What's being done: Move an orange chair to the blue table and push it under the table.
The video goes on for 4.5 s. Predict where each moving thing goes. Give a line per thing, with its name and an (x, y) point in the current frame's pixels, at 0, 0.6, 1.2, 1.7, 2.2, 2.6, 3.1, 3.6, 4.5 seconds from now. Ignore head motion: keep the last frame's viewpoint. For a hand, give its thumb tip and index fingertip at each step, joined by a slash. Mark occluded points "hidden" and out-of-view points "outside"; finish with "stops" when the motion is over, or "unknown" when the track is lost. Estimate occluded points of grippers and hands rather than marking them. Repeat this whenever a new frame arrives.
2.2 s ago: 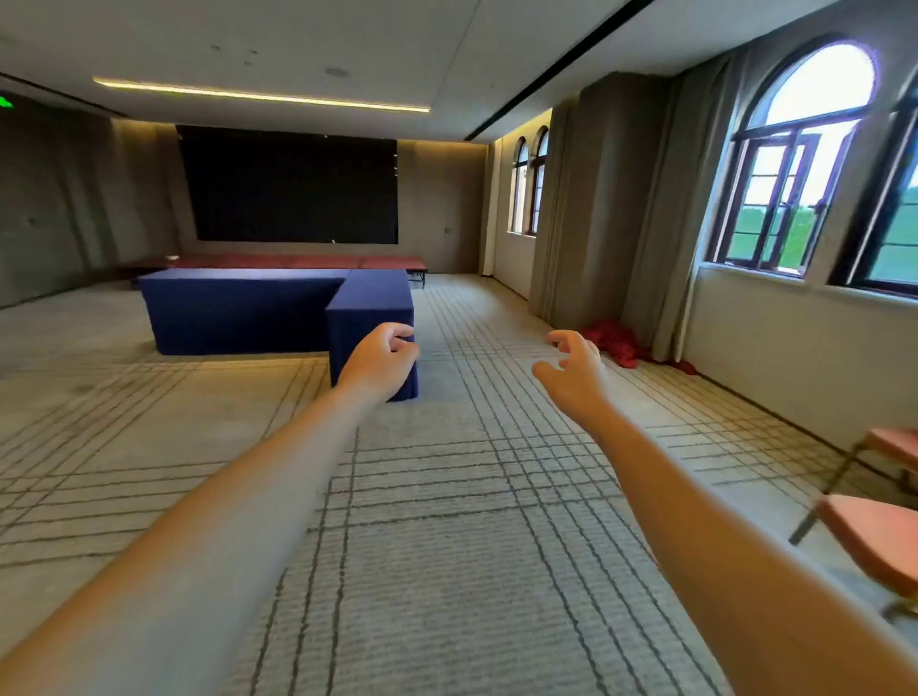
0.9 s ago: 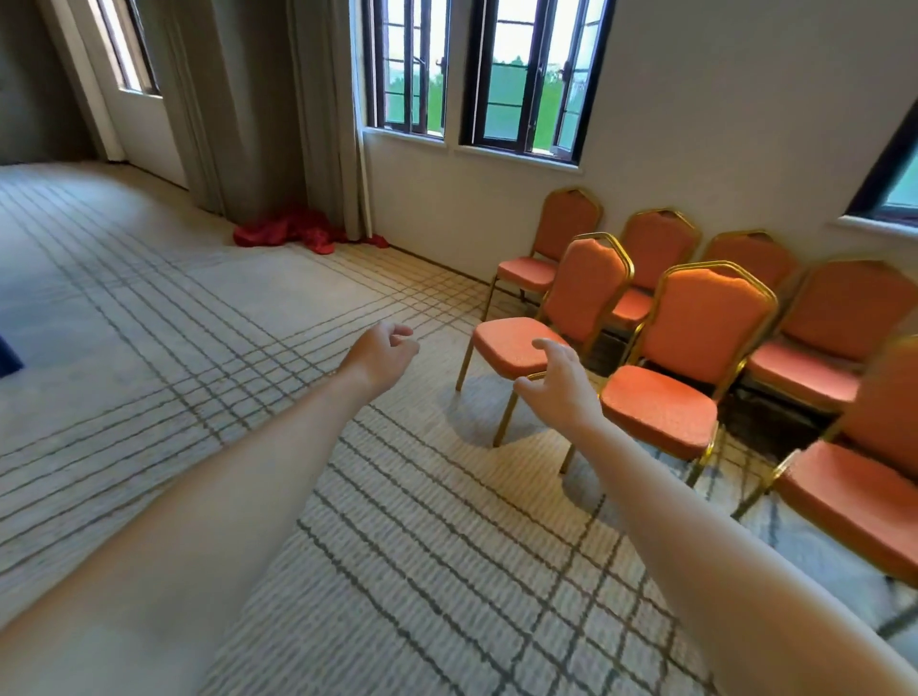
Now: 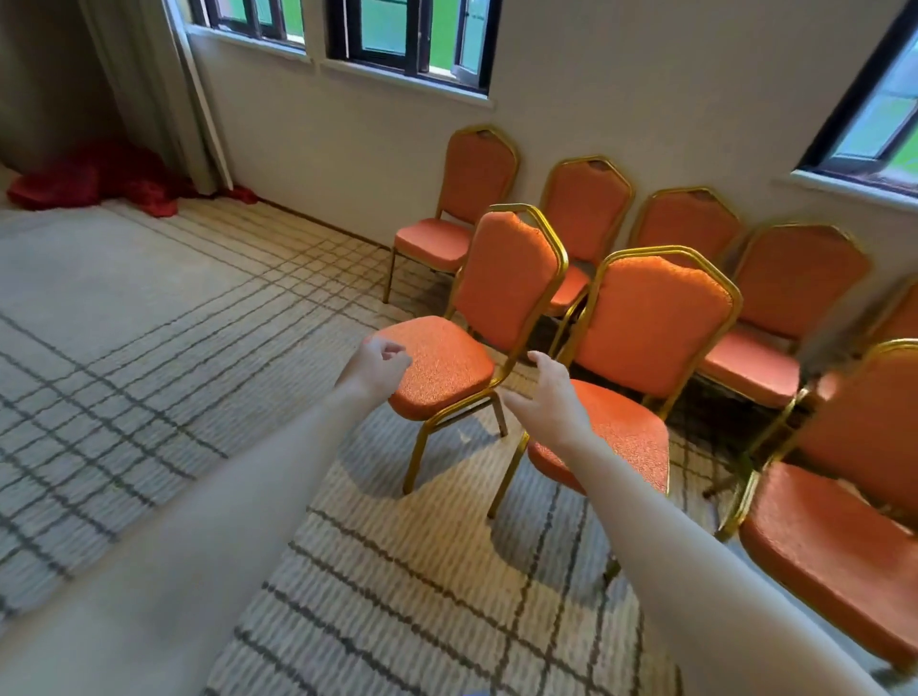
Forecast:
orange chair with gold frame: (450, 359) (450, 359) (450, 359) (450, 359) (450, 359) (450, 359) (433, 361) (431, 362) (432, 346)
left hand: (408, 352)/(402, 345) (433, 281)/(420, 282) (409, 266)/(399, 272) (402, 280)/(392, 289) (390, 322)/(380, 326) (381, 342)/(364, 347) (371, 350)/(360, 367) (373, 346)/(369, 365) (370, 331)/(365, 354)
right hand: (508, 389)/(528, 352) (501, 286)/(506, 269) (474, 265)/(477, 256) (455, 272)/(456, 270) (448, 306)/(450, 304) (443, 319)/(450, 318) (444, 323)/(450, 328) (443, 324)/(454, 340) (441, 304)/(454, 323)

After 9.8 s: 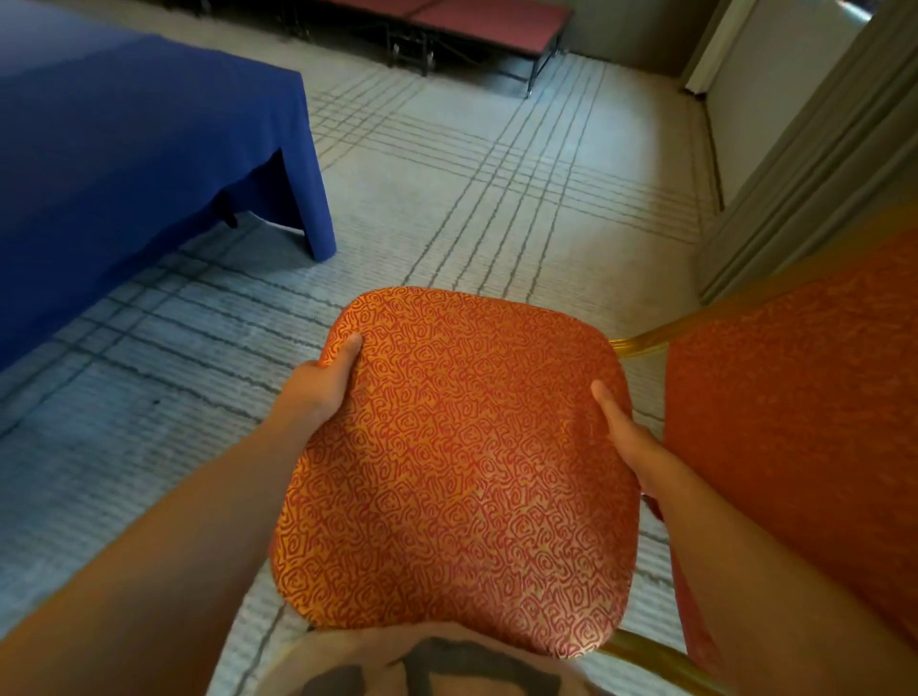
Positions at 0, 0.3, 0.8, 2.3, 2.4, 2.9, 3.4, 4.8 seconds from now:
orange chair with gold frame: (496, 459) (487, 362) (495, 228) (422, 51) (415, 48) (355, 28) outside outside
left hand: (356, 334)/(334, 375) (379, 244)/(356, 288) (419, 108)/(399, 157) outside/(360, 20) outside/(356, 14) outside/(297, 4) outside outside
right hand: (598, 379)/(587, 412) (563, 282)/(561, 331) (555, 149)/(552, 194) outside/(448, 35) outside/(440, 33) outside/(374, 20) outside outside

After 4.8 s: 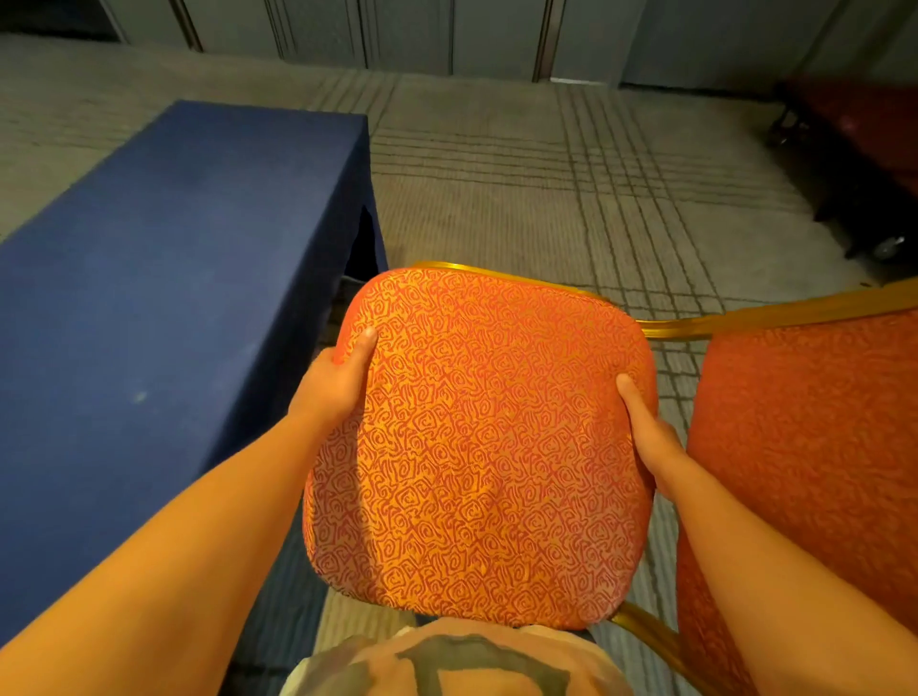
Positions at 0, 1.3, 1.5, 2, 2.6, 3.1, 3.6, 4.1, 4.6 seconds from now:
orange chair with gold frame: (516, 442) (467, 268) (467, 286) (459, 318) (460, 330) (468, 328) stops
left hand: (373, 320)/(377, 361) (389, 195)/(388, 220) (392, 223)/(384, 252) (394, 263)/(385, 284) (398, 277)/(389, 300) (416, 279)/(395, 284) (438, 250)/(423, 260) (480, 216)/(479, 218) (546, 199)/(543, 209)
right hand: (623, 374)/(612, 412) (512, 215)/(516, 246) (510, 235)/(512, 260) (496, 268)/(500, 294) (498, 287)/(507, 308) (482, 277)/(496, 284) (488, 259)/(499, 263) (533, 214)/(533, 207) (578, 176)/(561, 158)

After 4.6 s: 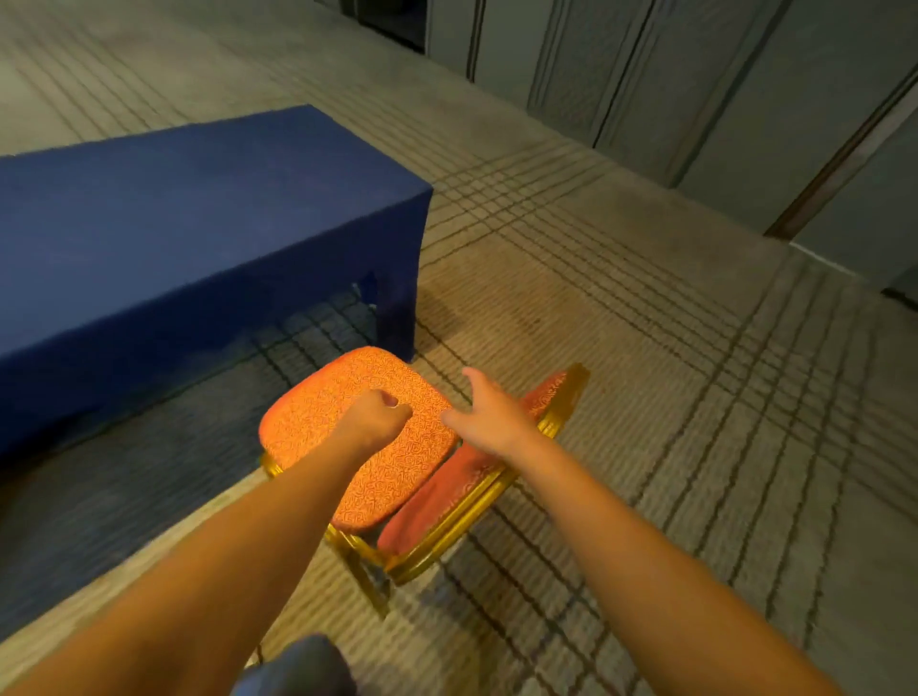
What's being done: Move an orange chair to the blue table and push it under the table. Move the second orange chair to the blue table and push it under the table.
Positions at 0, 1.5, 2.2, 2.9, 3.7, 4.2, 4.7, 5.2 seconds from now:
orange chair with gold frame: (390, 456) (384, 444) (384, 438) (381, 416) (330, 325) (334, 325) (311, 329) (311, 329)
left hand: (410, 405)/(402, 413) (416, 485)/(403, 503) (418, 487)/(395, 531) (398, 453)/(387, 505) (296, 297)/(274, 333) (280, 283)/(252, 312) (262, 265)/(256, 283) (208, 245)/(215, 262)
right hand: (441, 410)/(468, 367) (491, 418)/(494, 412) (490, 410)/(506, 416) (480, 382)/(506, 393) (385, 268)/(405, 281) (367, 253)/(383, 265) (333, 243)/(345, 252) (263, 214)/(269, 225)

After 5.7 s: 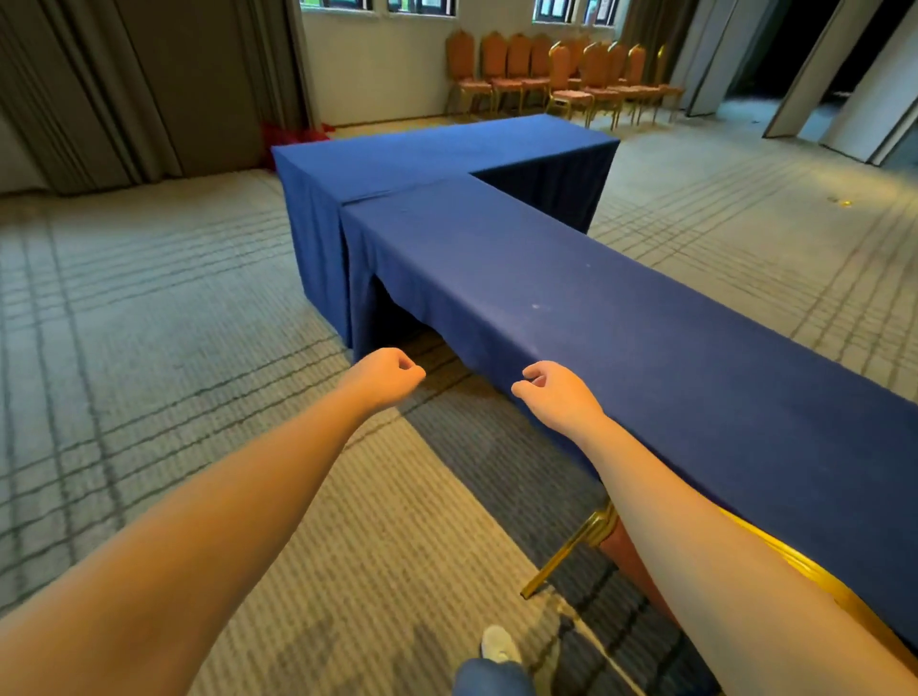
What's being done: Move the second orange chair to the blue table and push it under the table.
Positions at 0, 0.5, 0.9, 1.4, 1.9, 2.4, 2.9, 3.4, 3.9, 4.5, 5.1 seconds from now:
left hand: (423, 372)/(418, 381) (291, 253)/(292, 262) (222, 170)/(215, 173) (152, 101)/(150, 104) (169, 73)/(171, 80) (193, 53)/(195, 60) (230, 43)/(230, 48) (293, 35)/(295, 39) (342, 31)/(344, 35) (397, 33)/(398, 37) (443, 34)/(443, 37)
right hand: (515, 382)/(523, 370) (371, 249)/(382, 243) (291, 169)/(300, 161) (210, 106)/(224, 100) (210, 74)/(224, 74) (228, 58)/(242, 58) (256, 51)/(270, 55) (318, 43)/(330, 46) (361, 43)/(371, 46) (414, 42)/(422, 45) (457, 40)/(464, 43)

